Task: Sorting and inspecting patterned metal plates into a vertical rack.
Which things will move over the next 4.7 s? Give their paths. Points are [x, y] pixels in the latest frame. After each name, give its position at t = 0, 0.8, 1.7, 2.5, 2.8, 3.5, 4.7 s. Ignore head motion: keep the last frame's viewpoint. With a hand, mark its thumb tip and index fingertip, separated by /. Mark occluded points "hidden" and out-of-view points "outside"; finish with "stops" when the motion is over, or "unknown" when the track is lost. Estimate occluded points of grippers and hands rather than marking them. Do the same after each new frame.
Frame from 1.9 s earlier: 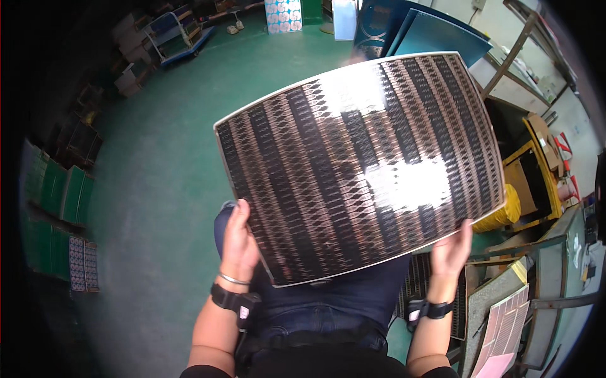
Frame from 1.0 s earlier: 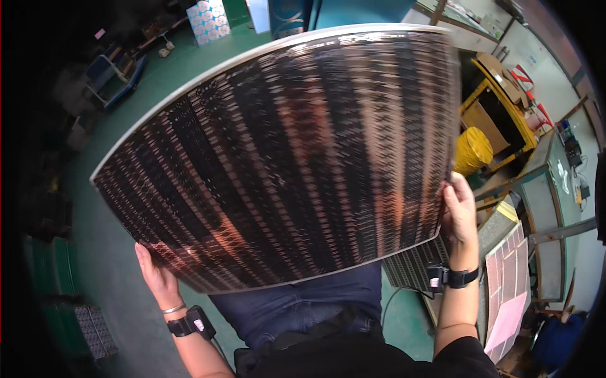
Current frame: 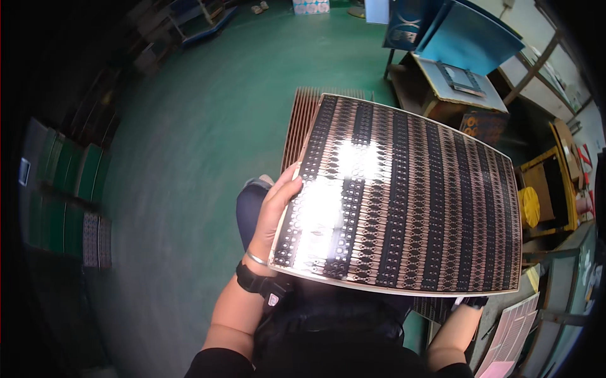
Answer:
black and copper patterned plate: [402, 194] [400, 165] [406, 148] [450, 116] [420, 138] [399, 144] [455, 130]
left hand: [302, 177]/[317, 156] [288, 194]/[289, 161] [242, 190]/[241, 171] [309, 173]/[316, 162] [260, 172]/[265, 161] [221, 184]/[226, 172] [328, 173]/[338, 177]
right hand: [512, 250]/[511, 232] [500, 249]/[497, 233] [482, 257]/[493, 226] [427, 229]/[442, 197] [516, 209]/[517, 193] [493, 228]/[494, 207] [412, 243]/[429, 211]

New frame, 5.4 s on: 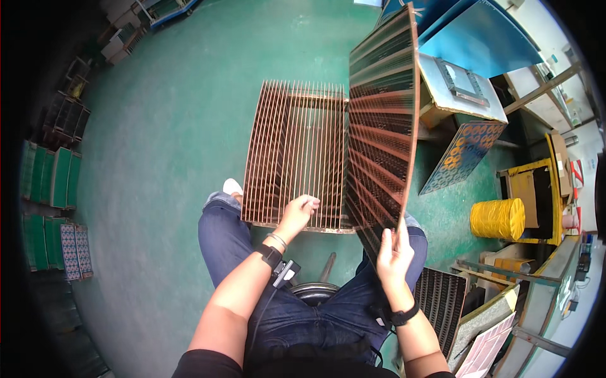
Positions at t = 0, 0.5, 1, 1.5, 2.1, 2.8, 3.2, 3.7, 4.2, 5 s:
black and copper patterned plate: [381, 137] [365, 145] [356, 140] [353, 150] hidden hidden hidden hidden hidden hidden
black and copper patterned plate: hidden hidden hidden hidden [325, 152] [573, 284] hidden hidden hidden [475, 185]
left hand: [313, 203]/[319, 202] [342, 200]/[344, 186] [343, 204]/[336, 193] [339, 203]/[337, 200] [251, 191]/[260, 177] [407, 301]/[436, 250] [522, 198]/[541, 136] [491, 239]/[507, 100] [309, 208]/[328, 225] [285, 242]/[311, 214]
right hand: [388, 232]/[400, 212] [377, 201]/[384, 180] [354, 195]/[362, 175] [349, 208]/[354, 191] [389, 231]/[393, 210] unknown

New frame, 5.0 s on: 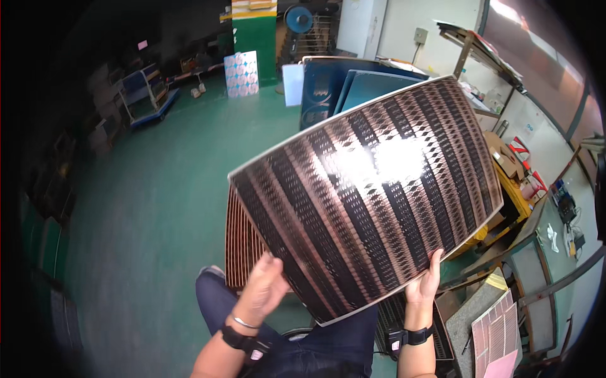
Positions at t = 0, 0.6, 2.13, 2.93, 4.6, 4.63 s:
black and copper patterned plate: [369, 194] [337, 252] [337, 258] [348, 300] [344, 251] [343, 251]
left hand: [266, 251]/[279, 237] [229, 253]/[236, 248] [216, 261]/[227, 262] [221, 258]/[221, 250] [272, 261]/[276, 246] [272, 260]/[276, 246]
right hand: [443, 250]/[429, 236] [470, 276]/[463, 262] [464, 278]/[442, 267] [467, 259]/[466, 249] [450, 285]/[443, 276] [450, 285]/[443, 276]

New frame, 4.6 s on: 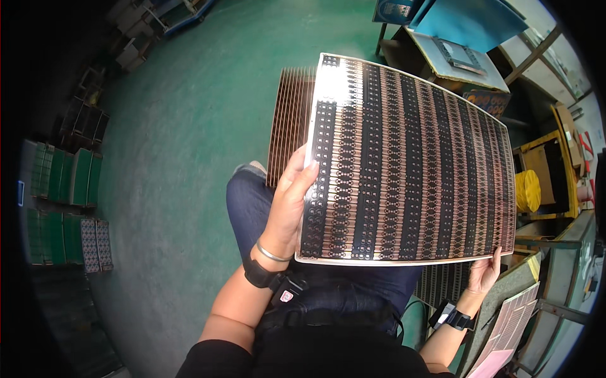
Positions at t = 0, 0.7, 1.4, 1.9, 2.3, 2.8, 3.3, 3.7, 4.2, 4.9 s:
black and copper patterned plate: [409, 165] [412, 165] [408, 155] [405, 143] [406, 145] [419, 139] [446, 88] [409, 90] [381, 114] [371, 114]
left hand: [317, 161]/[325, 140] [276, 156]/[298, 152] [237, 159]/[257, 150] [225, 158]/[242, 151] [229, 157]/[246, 153] [250, 160]/[265, 156] [344, 168]/[352, 179] [331, 157]/[332, 159] [357, 166]/[357, 153] [358, 172]/[353, 166]
right hand: [499, 250]/[497, 236] [489, 259]/[490, 241] [480, 259]/[482, 234] [457, 267]/[464, 240] [455, 266]/[460, 236] [454, 245]/[461, 214] [440, 179]/[446, 166] [429, 171]/[436, 161] [391, 161]/[397, 148] [383, 148]/[387, 125]

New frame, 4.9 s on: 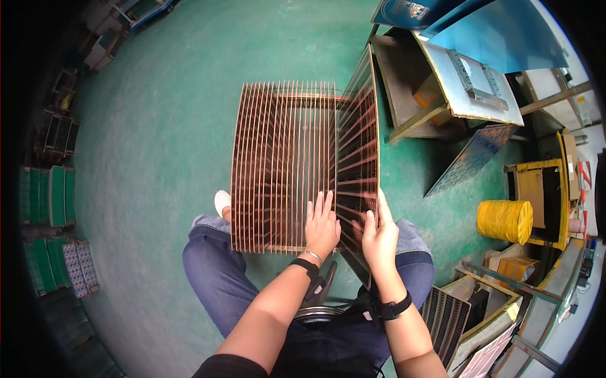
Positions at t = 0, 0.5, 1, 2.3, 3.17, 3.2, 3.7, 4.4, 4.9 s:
black and copper patterned plate: [358, 163] [350, 161] [348, 170] hidden hidden hidden hidden hidden hidden
black and copper patterned plate: hidden hidden hidden [423, 322] [375, 339] [369, 341] [365, 334] [350, 319] [366, 331]
left hand: [337, 222]/[332, 215] [334, 223]/[330, 216] [330, 221]/[328, 219] [221, 347]/[272, 332] [186, 304]/[197, 300] [184, 303]/[193, 300] [163, 298]/[172, 292] [141, 301]/[152, 287] [128, 312]/[139, 291]
right hand: [369, 216]/[377, 187] [362, 209]/[368, 183] [355, 245]/[356, 225] [452, 345]/[457, 318] [485, 354]/[482, 330] [483, 356]/[479, 332] [459, 363]/[458, 345] [442, 359]/[445, 345] [459, 346]/[464, 340]

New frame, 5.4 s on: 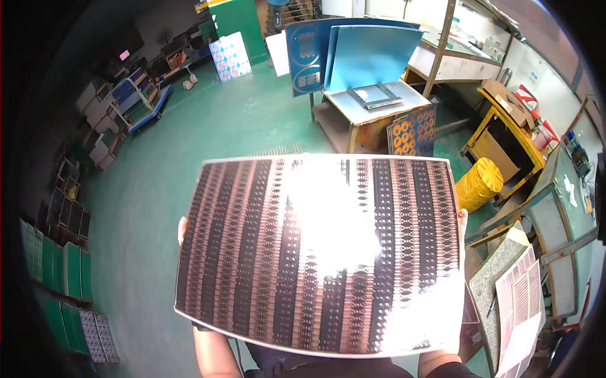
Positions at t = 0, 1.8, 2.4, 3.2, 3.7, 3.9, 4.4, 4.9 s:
black and copper patterned plate: [320, 250] [268, 217] [289, 218] [285, 189] [323, 150] [326, 134] [304, 178] [299, 183]
left hand: [195, 251]/[206, 236] [204, 231]/[212, 219] [218, 225]/[227, 211] [210, 231]/[218, 225] [252, 213]/[255, 208] [271, 237]/[273, 234] [288, 236]/[289, 232] [310, 236]/[306, 225]
right hand: [444, 213]/[429, 200] [459, 357]/[478, 349] [400, 226]/[383, 219] [386, 250]/[375, 236] [389, 244]/[390, 227] [369, 225]/[371, 212] [329, 226]/[330, 211] [312, 217]/[311, 199]

